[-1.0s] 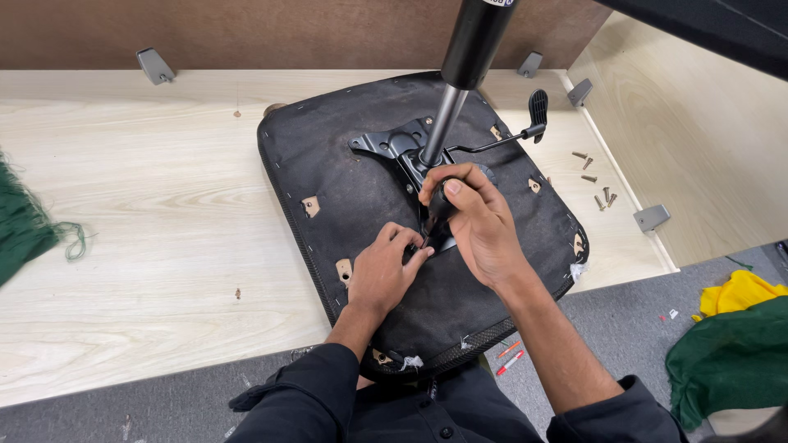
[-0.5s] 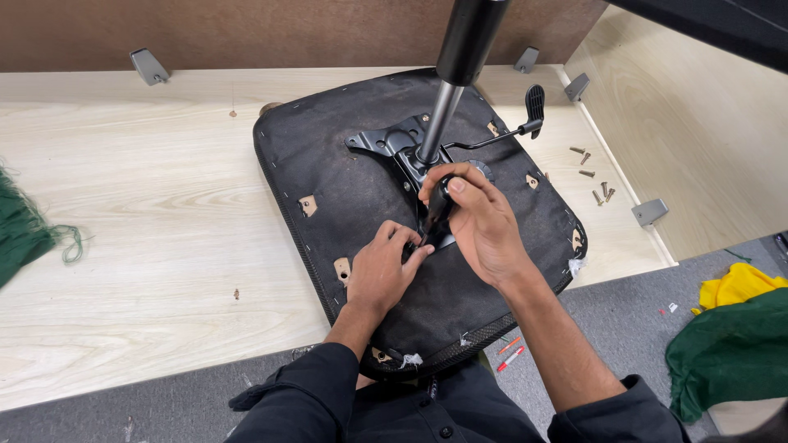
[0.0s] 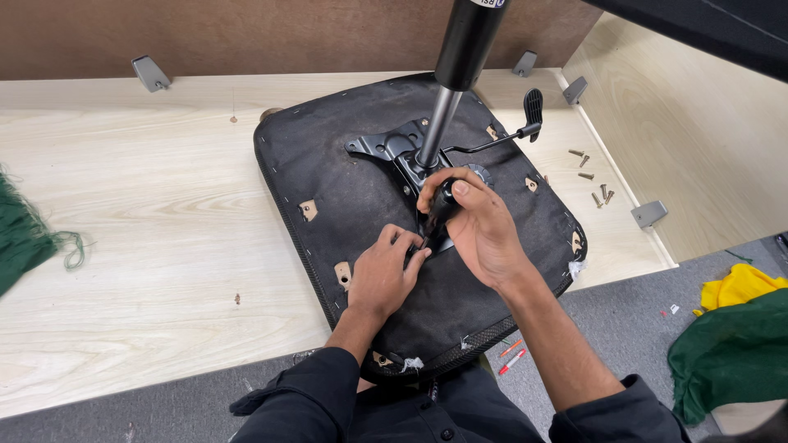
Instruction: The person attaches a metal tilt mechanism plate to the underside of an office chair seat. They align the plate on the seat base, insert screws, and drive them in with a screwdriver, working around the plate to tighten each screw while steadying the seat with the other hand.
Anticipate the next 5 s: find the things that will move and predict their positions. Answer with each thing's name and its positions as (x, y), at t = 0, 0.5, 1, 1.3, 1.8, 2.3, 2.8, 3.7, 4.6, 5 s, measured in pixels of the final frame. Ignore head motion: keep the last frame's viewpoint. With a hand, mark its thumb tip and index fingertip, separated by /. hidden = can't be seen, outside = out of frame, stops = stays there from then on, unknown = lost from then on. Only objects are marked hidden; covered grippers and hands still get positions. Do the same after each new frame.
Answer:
right hand: (459, 184)/(436, 183) (465, 178)/(440, 178) (469, 184)/(439, 182) (449, 193)/(439, 186) (455, 192)/(441, 185) (459, 187)/(439, 183) (465, 188)/(451, 182) (458, 184)/(436, 178) (443, 193)/(438, 186) (459, 183)/(447, 176)

